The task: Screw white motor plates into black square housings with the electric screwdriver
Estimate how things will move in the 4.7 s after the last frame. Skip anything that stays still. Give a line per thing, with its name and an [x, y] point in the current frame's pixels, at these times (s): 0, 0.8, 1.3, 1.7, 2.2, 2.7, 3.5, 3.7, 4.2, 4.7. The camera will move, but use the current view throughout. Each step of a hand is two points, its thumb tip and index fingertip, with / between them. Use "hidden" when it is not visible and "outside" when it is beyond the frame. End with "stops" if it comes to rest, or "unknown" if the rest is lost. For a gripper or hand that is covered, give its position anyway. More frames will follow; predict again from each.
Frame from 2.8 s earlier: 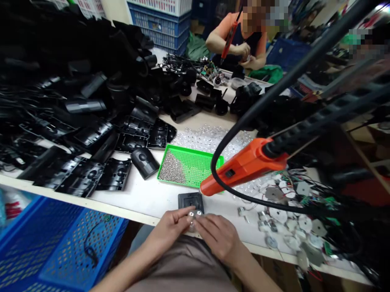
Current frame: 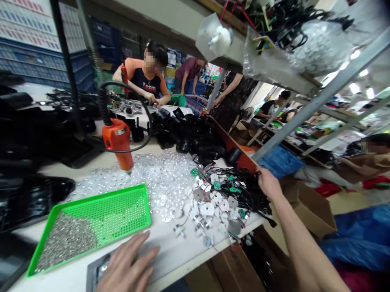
black square housing: [105, 274] [105, 274] [105, 274] [104, 278] [103, 283] [102, 281] [109, 277] [107, 277] [109, 276] [109, 274]
white motor plate with circuit board and black cable: hidden [225, 211] [173, 248] [122, 263] [104, 281] [105, 280] [109, 278] [107, 277] [107, 277] [112, 272]
left hand: [150, 266]/[164, 249] [228, 211]/[224, 217] [167, 253]/[169, 270] [120, 261]/[128, 257] outside/[92, 268] outside/[98, 266] [100, 277]/[103, 260] [100, 277]/[102, 262] [99, 277]/[103, 261] [98, 276]/[102, 258]
right hand: [261, 174]/[256, 171] [367, 74]/[349, 81] [228, 171]/[220, 165] [129, 288]/[131, 239] [117, 284]/[109, 280] [111, 291]/[110, 271] outside/[112, 278] outside [133, 289]/[129, 289] [140, 282]/[148, 269]

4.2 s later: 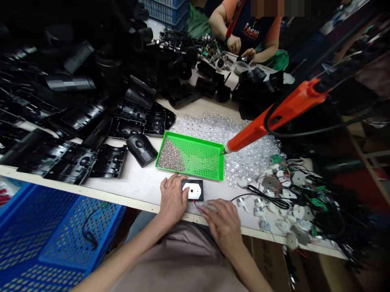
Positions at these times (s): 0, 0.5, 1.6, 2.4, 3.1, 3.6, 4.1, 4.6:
orange electric screwdriver: [275, 116] [275, 116] [275, 116] [275, 138] [241, 153] [279, 160] [245, 179] [275, 188]
black square housing: [192, 191] [192, 190] [183, 187] [185, 188] [190, 188] stops
white motor plate with circuit board and black cable: [192, 191] [192, 190] [182, 188] [186, 190] [191, 189] stops
left hand: [185, 187]/[187, 179] [185, 186]/[187, 177] [174, 185]/[179, 175] [187, 190]/[189, 181] [190, 190]/[192, 182] stops
right hand: [211, 210]/[207, 208] [210, 208]/[213, 204] [184, 195]/[185, 175] [230, 142]/[235, 125] [219, 157]/[210, 149] [244, 162]/[230, 135] [212, 181]/[203, 168] [223, 174]/[212, 156]

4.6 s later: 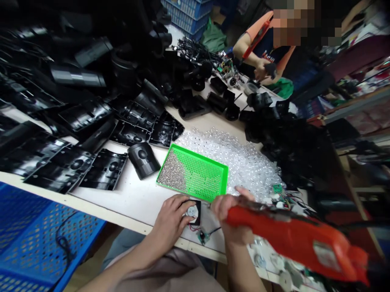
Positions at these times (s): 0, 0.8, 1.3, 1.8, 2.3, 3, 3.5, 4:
orange electric screwdriver: [292, 239] [283, 198] [257, 221] [252, 200] [249, 184] [253, 213] [246, 218] [274, 244]
left hand: [190, 214]/[195, 204] [191, 214]/[195, 204] [191, 214]/[195, 203] [191, 214]/[195, 204] [190, 214]/[186, 201] stops
right hand: [240, 217]/[227, 188] [246, 198]/[239, 169] [228, 224]/[217, 196] unknown

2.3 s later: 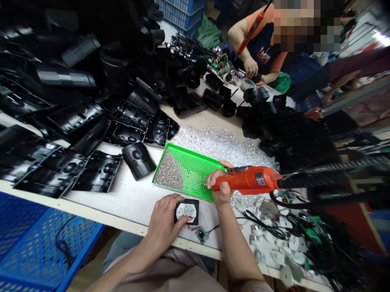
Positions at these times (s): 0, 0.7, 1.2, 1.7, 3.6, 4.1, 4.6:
orange electric screwdriver: [247, 181] [251, 210] [245, 216] [273, 241] hidden [282, 170] [282, 170]
left hand: [188, 214]/[183, 201] [187, 213]/[183, 201] [185, 213]/[184, 202] [186, 214]/[184, 201] [185, 217]/[186, 203] [188, 232]/[185, 201] [188, 228]/[187, 203]
right hand: [222, 182]/[217, 169] [213, 226]/[206, 181] [195, 226]/[189, 196] [221, 225]/[198, 199] unknown

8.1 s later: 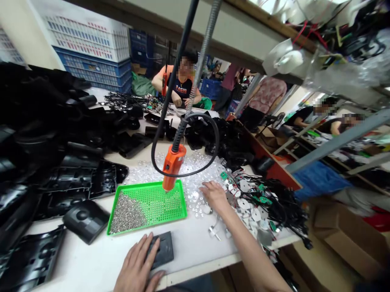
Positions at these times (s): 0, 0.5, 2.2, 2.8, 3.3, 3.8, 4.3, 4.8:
white motor plate with circuit board and black cable: hidden hidden hidden [258, 184] [246, 189] [251, 191] [255, 199] [255, 204]
clear plastic lens: hidden [177, 243] hidden hidden hidden hidden hidden [157, 242]
left hand: [160, 267]/[160, 242] [174, 239]/[178, 232] unknown
right hand: [206, 190]/[200, 189] [179, 233]/[175, 234] [255, 190]/[252, 189] [327, 148]/[316, 146] [352, 148]/[342, 145] [379, 121]/[363, 126] [366, 121]/[354, 124] [375, 122]/[361, 127]

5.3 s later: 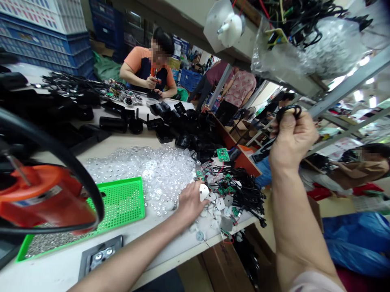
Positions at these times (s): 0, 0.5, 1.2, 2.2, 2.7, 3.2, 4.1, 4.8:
black square housing: [101, 257] [101, 257] [101, 257] [101, 257] [101, 257] [101, 257] [101, 257] [102, 266]
white motor plate with circuit board and black cable: [203, 192] [198, 195] [68, 278] outside outside outside [96, 283] [94, 269]
left hand: [209, 203]/[205, 186] [185, 185]/[191, 193] [49, 272]/[79, 240] outside/[129, 275] outside outside outside/[74, 264] [95, 289]/[95, 252]
right hand: [290, 110]/[282, 116] [313, 104]/[300, 115] [172, 219]/[164, 199] [140, 281]/[146, 238] [236, 287]/[229, 236] unknown

